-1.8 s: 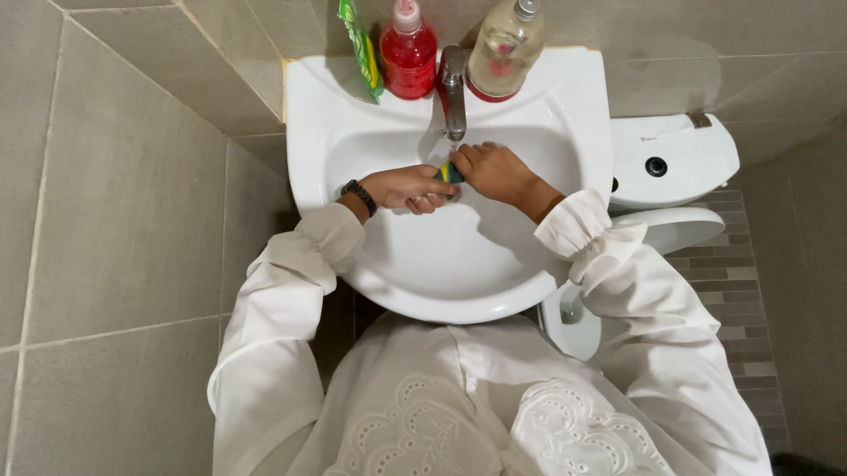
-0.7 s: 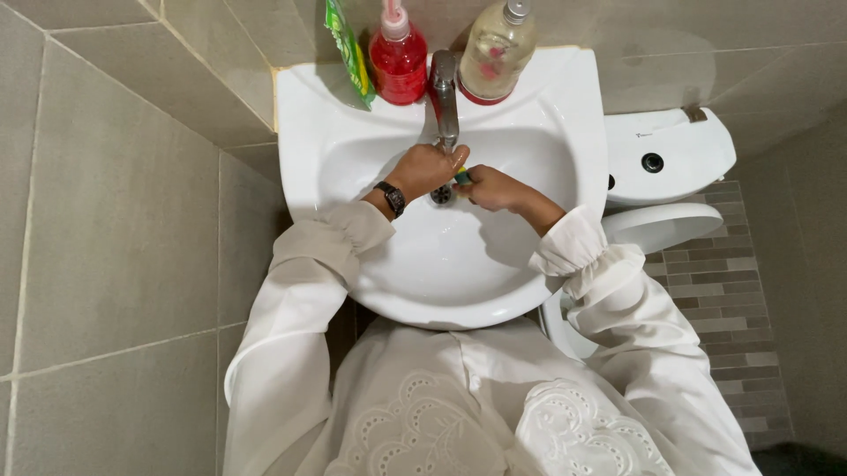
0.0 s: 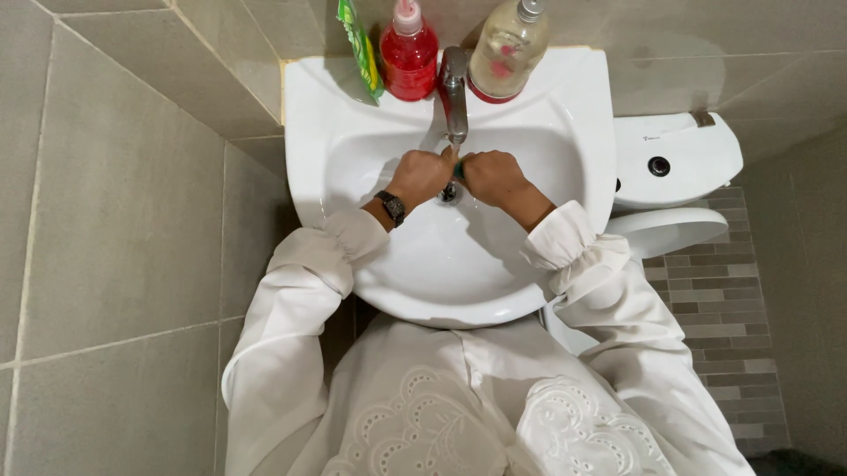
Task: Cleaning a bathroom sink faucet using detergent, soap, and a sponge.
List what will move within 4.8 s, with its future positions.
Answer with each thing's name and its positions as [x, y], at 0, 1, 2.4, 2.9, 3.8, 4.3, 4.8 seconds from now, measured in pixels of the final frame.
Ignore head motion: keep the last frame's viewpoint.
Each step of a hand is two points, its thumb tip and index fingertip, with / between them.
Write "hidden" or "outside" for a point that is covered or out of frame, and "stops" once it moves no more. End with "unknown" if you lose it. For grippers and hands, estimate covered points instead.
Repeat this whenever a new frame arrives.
yellow and green sponge: [458, 169] [467, 163] [453, 182] [450, 166] [449, 157] [443, 157] [441, 178]
left hand: [446, 160]/[444, 156] [442, 164]/[440, 160] [457, 202]/[456, 202] [432, 168]/[436, 159] [453, 168]/[434, 162] [445, 153]/[435, 182] [430, 185]/[432, 177]
right hand: [454, 177]/[474, 172] [463, 171]/[465, 163] [461, 165]/[468, 167] [454, 147]/[460, 162] [469, 139]/[464, 138] [460, 183]/[437, 144] [448, 162]/[445, 157]

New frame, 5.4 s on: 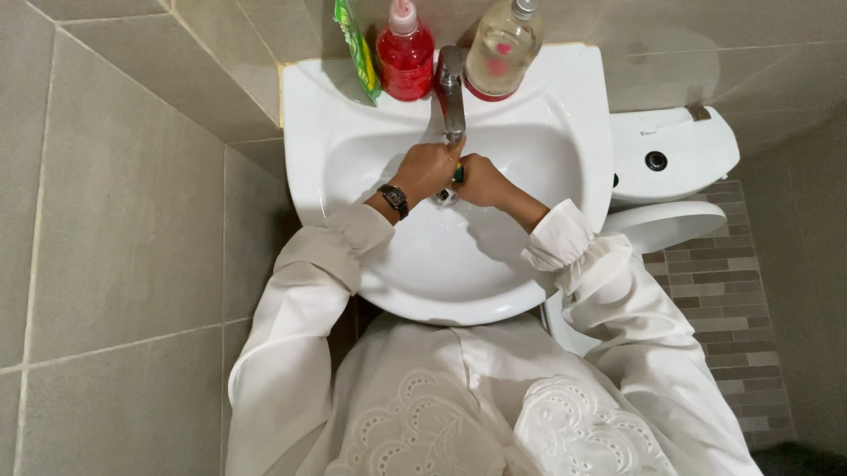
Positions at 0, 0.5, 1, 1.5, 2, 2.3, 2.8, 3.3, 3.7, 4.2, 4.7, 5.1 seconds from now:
yellow and green sponge: [458, 172] [456, 160] [446, 154] [454, 160] [462, 167] [469, 169] [469, 166] [437, 166] [427, 166] [421, 170] [426, 163] [428, 165]
left hand: [449, 162]/[459, 140] [446, 178]/[438, 151] [433, 176]/[428, 146] [441, 168]/[432, 165] [449, 165]/[448, 162] [458, 174]/[454, 166] [459, 177]/[459, 159] [424, 177]/[422, 158] [412, 175]/[408, 159] [403, 162]/[403, 157] [418, 180]/[414, 172] [412, 174]/[410, 175]
right hand: [452, 185]/[456, 183] [465, 179]/[465, 148] [473, 165]/[466, 141] [477, 148]/[469, 146] [477, 140]/[478, 153] [483, 132]/[485, 156] [483, 136]/[484, 151] [469, 155]/[461, 147] [469, 176]/[451, 144] [459, 184]/[448, 139] [449, 166]/[458, 152] [453, 157]/[459, 151]

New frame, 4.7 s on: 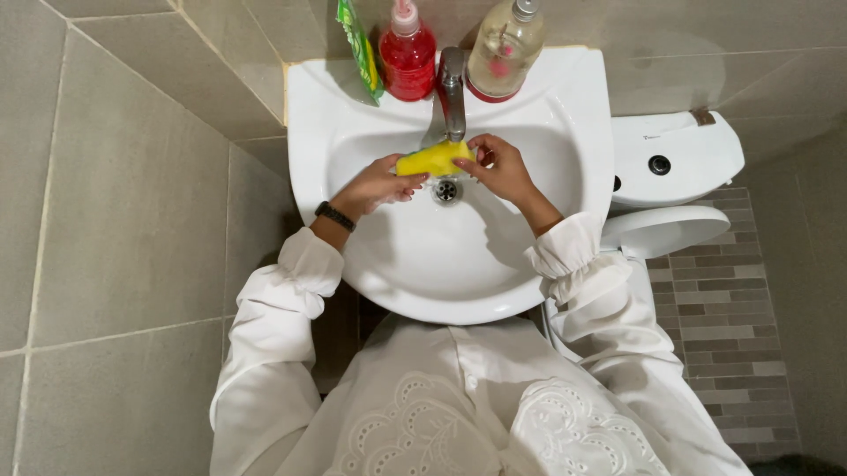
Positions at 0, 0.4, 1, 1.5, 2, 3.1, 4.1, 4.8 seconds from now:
yellow and green sponge: [434, 160] [436, 162] [456, 166] [437, 162] [432, 154] [435, 150] [474, 157] [471, 160]
left hand: [426, 176]/[422, 168] [420, 171]/[418, 172] [435, 144]/[443, 161] [406, 139]/[421, 153] [395, 137]/[417, 147] [400, 130]/[420, 146] [438, 118]/[460, 147] [435, 124]/[456, 145]
right hand: [457, 163]/[466, 150] [461, 154]/[467, 148] [482, 132]/[475, 165] [477, 136]/[462, 167] [474, 147]/[457, 141] [474, 133]/[463, 151] [484, 138]/[503, 152] [486, 139]/[506, 145]

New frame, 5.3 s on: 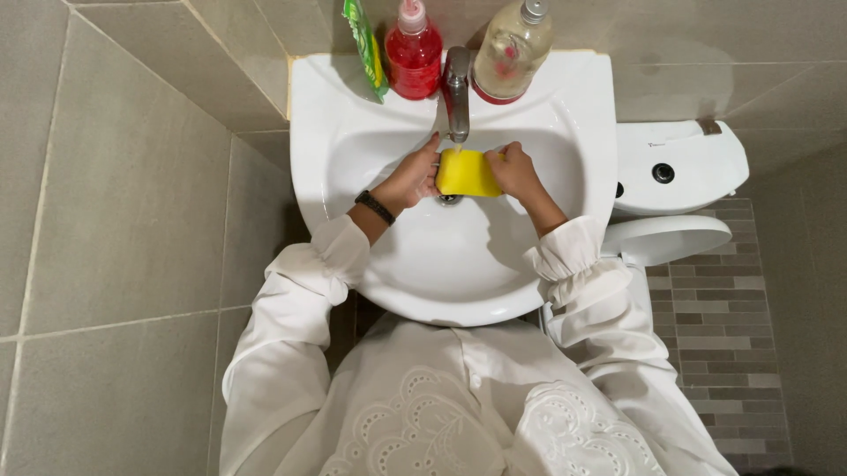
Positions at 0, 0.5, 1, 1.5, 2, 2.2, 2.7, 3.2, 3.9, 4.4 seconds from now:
yellow and green sponge: [470, 173] [470, 173] [476, 166] [489, 149] [490, 148] [490, 148] [451, 164] [451, 173] [444, 163] [448, 178]
left hand: [436, 134]/[457, 158] [437, 134]/[457, 159] [452, 137]/[464, 146] [464, 131]/[472, 135] [457, 118]/[475, 137] [457, 123]/[473, 134] [439, 136]/[447, 152] [447, 145]/[445, 158] [438, 143]/[437, 145] [441, 178]/[441, 166]
right hand: [490, 151]/[501, 154] [490, 150]/[503, 154] [495, 146]/[509, 150] [510, 126]/[516, 134] [516, 122]/[516, 133] [516, 122]/[519, 131] [448, 178]/[464, 135] [450, 171]/[450, 162] [445, 181]/[456, 136] [457, 184]/[458, 156]

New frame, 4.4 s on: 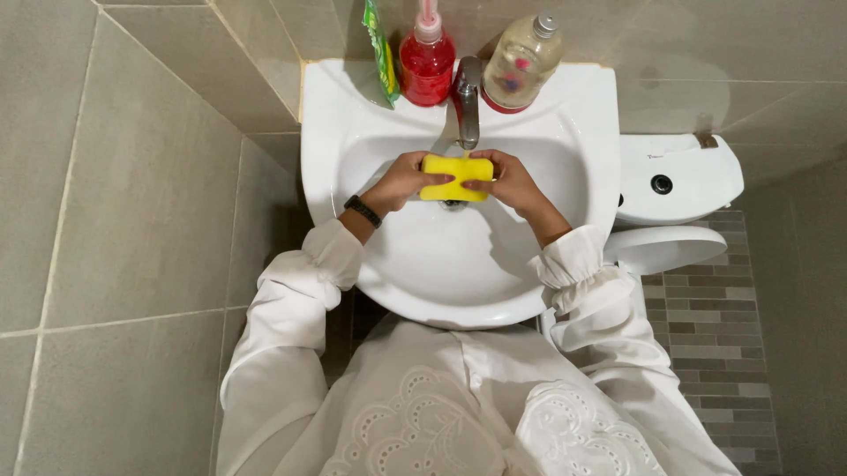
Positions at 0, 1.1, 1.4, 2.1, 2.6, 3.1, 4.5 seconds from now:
yellow and green sponge: [457, 178] [467, 170] [462, 172] [461, 185] [466, 181] [375, 152] [355, 83]
left hand: [450, 178]/[450, 167] [444, 164]/[444, 158] [443, 173]/[446, 151] [446, 162]/[444, 165] [459, 154]/[462, 172] [344, 134]/[349, 147] [369, 102]/[332, 72]
right hand: [465, 185]/[467, 157] [476, 181]/[481, 159] [478, 181]/[479, 149] [457, 175]/[468, 152] [466, 158]/[465, 159] [475, 108]/[480, 67] [460, 132]/[471, 85]

